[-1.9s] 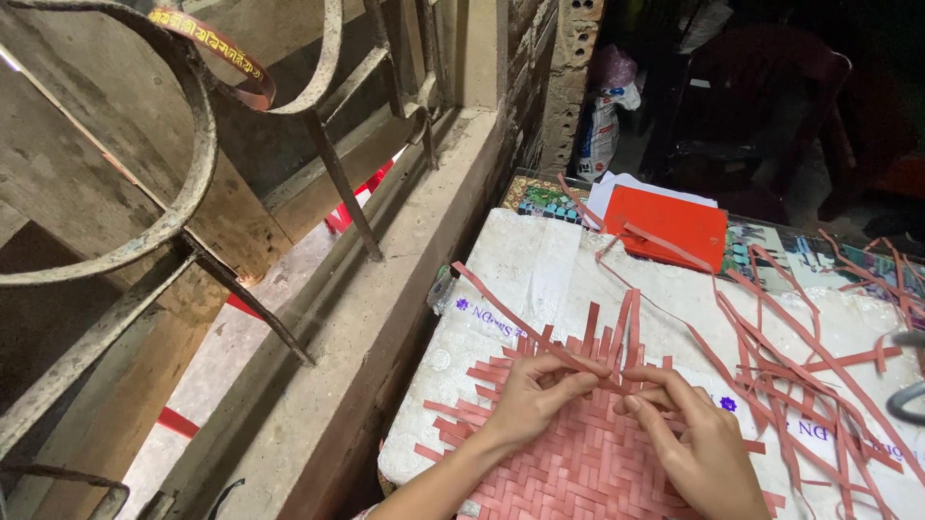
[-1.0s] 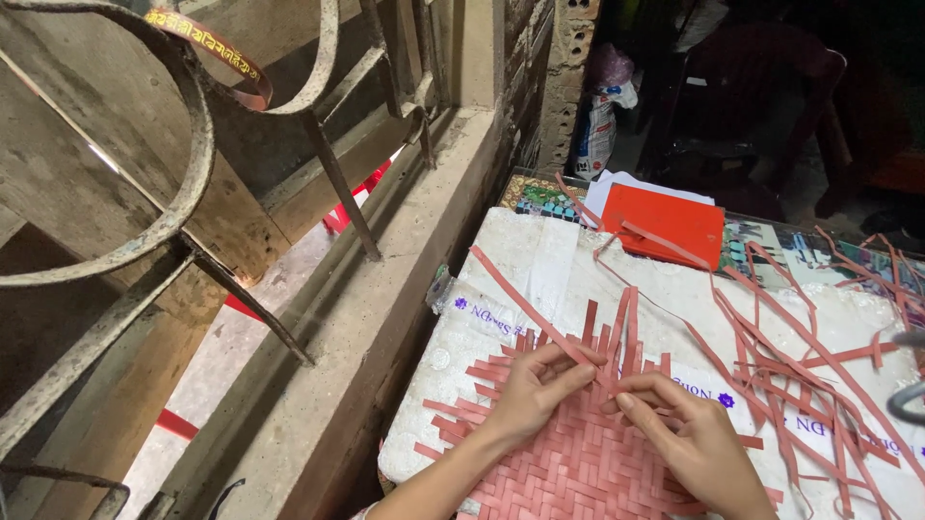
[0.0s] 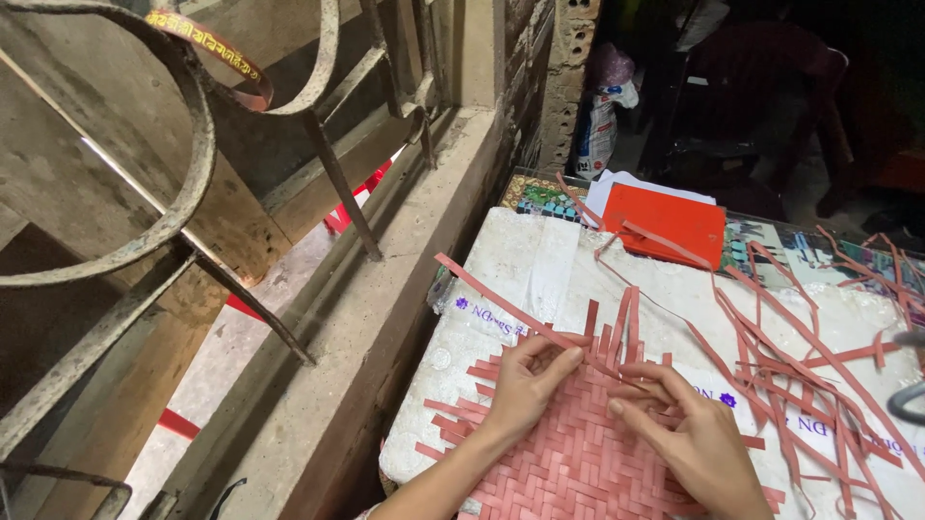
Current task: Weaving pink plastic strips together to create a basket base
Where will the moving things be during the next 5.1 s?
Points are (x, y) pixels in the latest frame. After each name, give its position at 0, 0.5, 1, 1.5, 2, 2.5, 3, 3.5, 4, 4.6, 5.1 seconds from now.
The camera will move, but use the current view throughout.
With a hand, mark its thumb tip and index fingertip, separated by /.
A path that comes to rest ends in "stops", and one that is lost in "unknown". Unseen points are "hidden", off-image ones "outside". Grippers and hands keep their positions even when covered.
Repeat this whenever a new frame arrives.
single pink plastic strip: (546, 331) (551, 329) (570, 320) (603, 306) (687, 374) (624, 332) (604, 318) (599, 320) (583, 334) stops
left hand: (581, 352)/(585, 354) (594, 368)/(601, 355) (596, 370)/(594, 358) (599, 370)/(602, 357) (592, 375)/(609, 365) (495, 308)/(494, 286) (523, 335)/(526, 309) (510, 341)/(521, 310) (520, 334)/(525, 305) (556, 352)/(558, 335) (554, 355)/(553, 349)
right hand: (618, 405)/(618, 380) (628, 387)/(619, 404) (614, 394)/(611, 423) (600, 408)/(596, 409) (711, 350)/(718, 341) (687, 378)/(684, 367) (637, 381)/(626, 376) (631, 377)/(618, 373) (610, 381)/(601, 390) (607, 380)/(601, 391) (611, 376)/(602, 381)

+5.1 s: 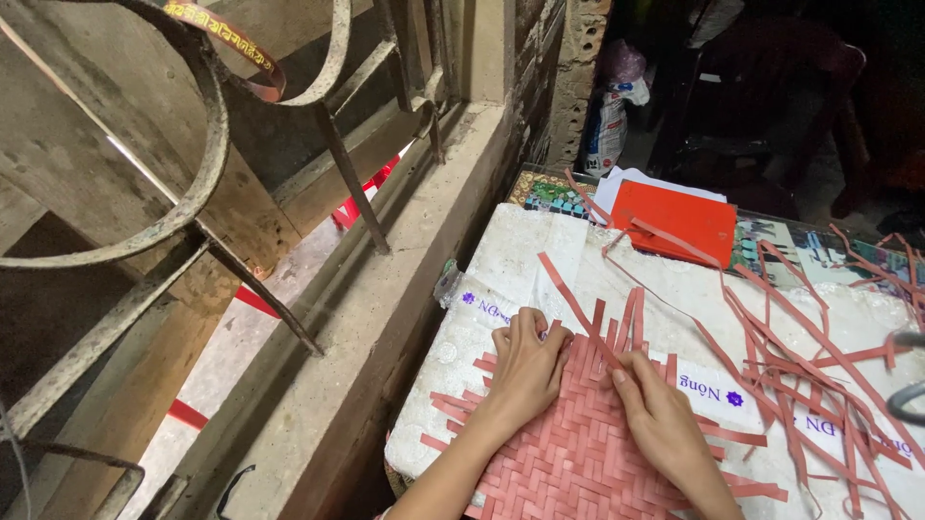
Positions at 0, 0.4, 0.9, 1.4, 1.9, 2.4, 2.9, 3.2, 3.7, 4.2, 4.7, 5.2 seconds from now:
single pink plastic strip: (591, 331) (583, 339) (590, 348) (590, 354) (588, 354) (592, 359) (589, 354) (586, 355) (594, 361) (602, 368) (611, 375) (592, 362)
left hand: (560, 349)/(559, 344) (538, 365)/(566, 349) (563, 352)/(567, 371) (540, 325)/(542, 306) (497, 300)/(523, 297) (551, 327)/(553, 340) (538, 355)/(559, 337) (551, 381)/(557, 343) (549, 385)/(553, 349) (528, 383)/(552, 353) (582, 384)/(606, 359) (573, 360)/(593, 360)
right hand: (617, 371)/(609, 377) (631, 370)/(612, 357) (630, 371)/(614, 361) (632, 377)/(625, 358) (631, 379)/(620, 360) (637, 386)/(627, 362) (622, 384)/(610, 356) (630, 390)/(604, 361) (618, 390)/(599, 368) (615, 391)/(596, 367) (611, 386)/(614, 375) (568, 475)/(572, 462)

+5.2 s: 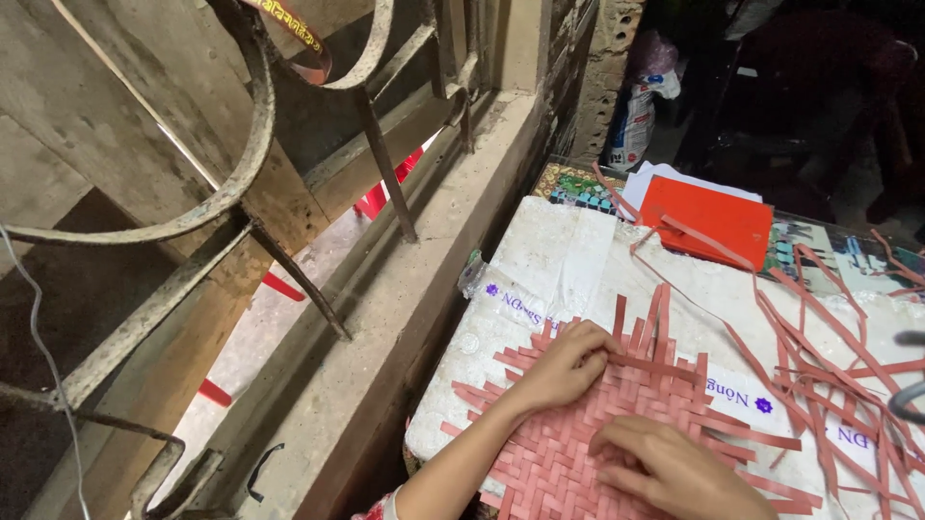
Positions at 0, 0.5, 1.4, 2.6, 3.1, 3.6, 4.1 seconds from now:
left hand: (599, 356)/(619, 357) (597, 351)/(610, 356) (589, 347)/(603, 351) (581, 345)/(604, 323) (592, 361)/(595, 344) (609, 410)/(598, 351) (612, 408)/(592, 356)
right hand: (591, 470)/(594, 457) (624, 342)/(639, 315) (611, 326)/(620, 329) (625, 377)/(630, 352) (625, 383)/(637, 362) (627, 383)/(636, 365) (626, 385)/(634, 376)

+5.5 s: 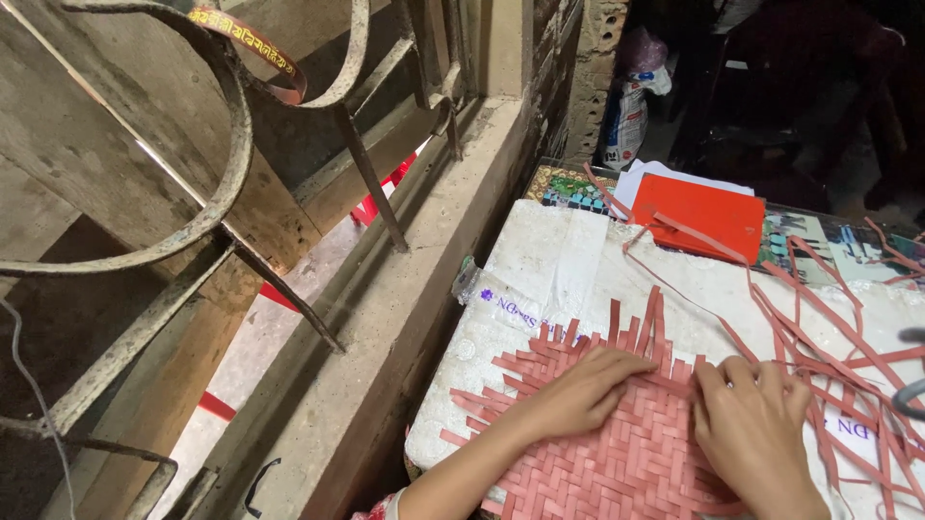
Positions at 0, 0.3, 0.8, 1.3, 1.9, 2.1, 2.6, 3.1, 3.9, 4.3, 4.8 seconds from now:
left hand: (622, 388)/(654, 368) (613, 376)/(644, 379) (616, 375)/(642, 381) (620, 377)/(641, 384) (619, 378)/(638, 381) (619, 379)/(639, 381) (625, 372)/(636, 376) (623, 386)/(638, 355) (635, 407)/(636, 363) (635, 406)/(631, 367) (635, 401)/(615, 339)
right hand: (699, 398)/(702, 387) (691, 347)/(682, 349) (654, 340)/(659, 346) (650, 344)/(664, 355) (642, 348)/(656, 338) (642, 352)/(655, 329) (660, 399)/(665, 404) (670, 386)/(679, 350) (672, 380)/(679, 381) (665, 377)/(673, 381) (659, 383)/(660, 365)

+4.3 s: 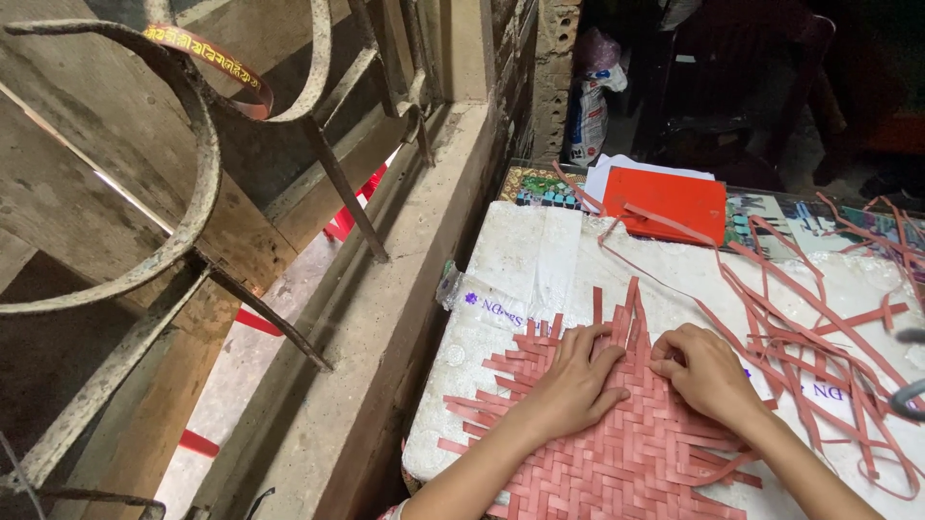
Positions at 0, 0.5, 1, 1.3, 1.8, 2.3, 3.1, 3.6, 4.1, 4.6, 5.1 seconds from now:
left hand: (628, 393)/(620, 355) (627, 388)/(601, 330) (628, 400)/(582, 341) (626, 402)/(580, 343) (627, 399)/(580, 344) (627, 401)/(607, 323) (649, 365)/(669, 373) (651, 366)/(665, 381) (648, 353)/(661, 356) (660, 381)/(660, 326) (648, 374)/(665, 329)
right hand: (652, 362)/(660, 364) (648, 368)/(646, 350) (625, 389)/(622, 351) (629, 390)/(621, 358) (633, 389)/(622, 358) (689, 367)/(697, 341) (693, 350)/(689, 338) (675, 363)/(669, 346) (697, 399)/(686, 395) (689, 373)/(661, 333) (703, 391)/(714, 391)

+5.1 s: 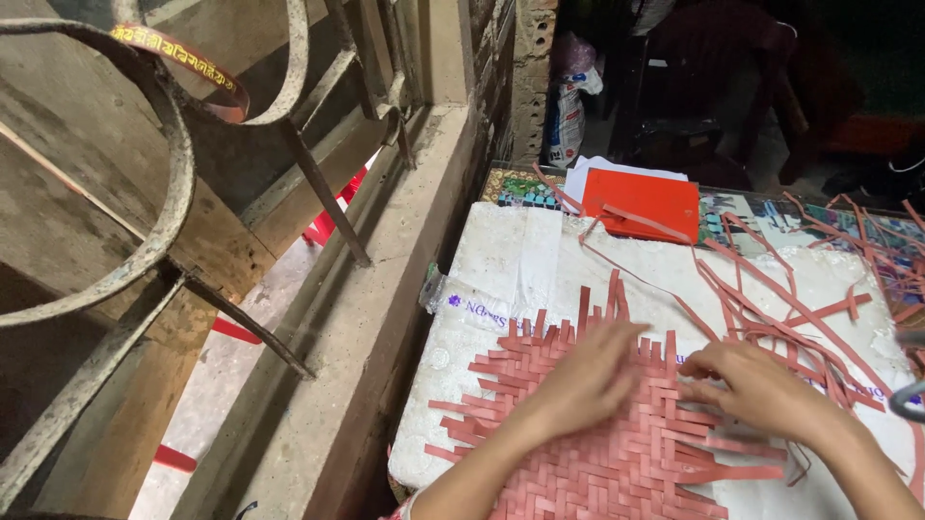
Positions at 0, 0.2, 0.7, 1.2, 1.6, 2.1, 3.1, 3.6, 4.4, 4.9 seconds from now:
left hand: (628, 371)/(644, 326) (549, 317)/(570, 285) (593, 408)/(568, 345) (592, 415)/(573, 337) (593, 415)/(576, 340) (502, 345)/(506, 326) (535, 342)/(517, 326) (534, 341)/(515, 316) (508, 327)/(517, 321) (504, 342)/(527, 330)
right hand: (681, 386)/(691, 385) (662, 380)/(662, 364) (619, 388)/(628, 366) (617, 389)/(627, 362) (618, 390)/(627, 365) (620, 389)/(630, 369) (540, 425)/(525, 403) (522, 437)/(506, 422) (521, 433)/(519, 422) (516, 442)/(520, 424)

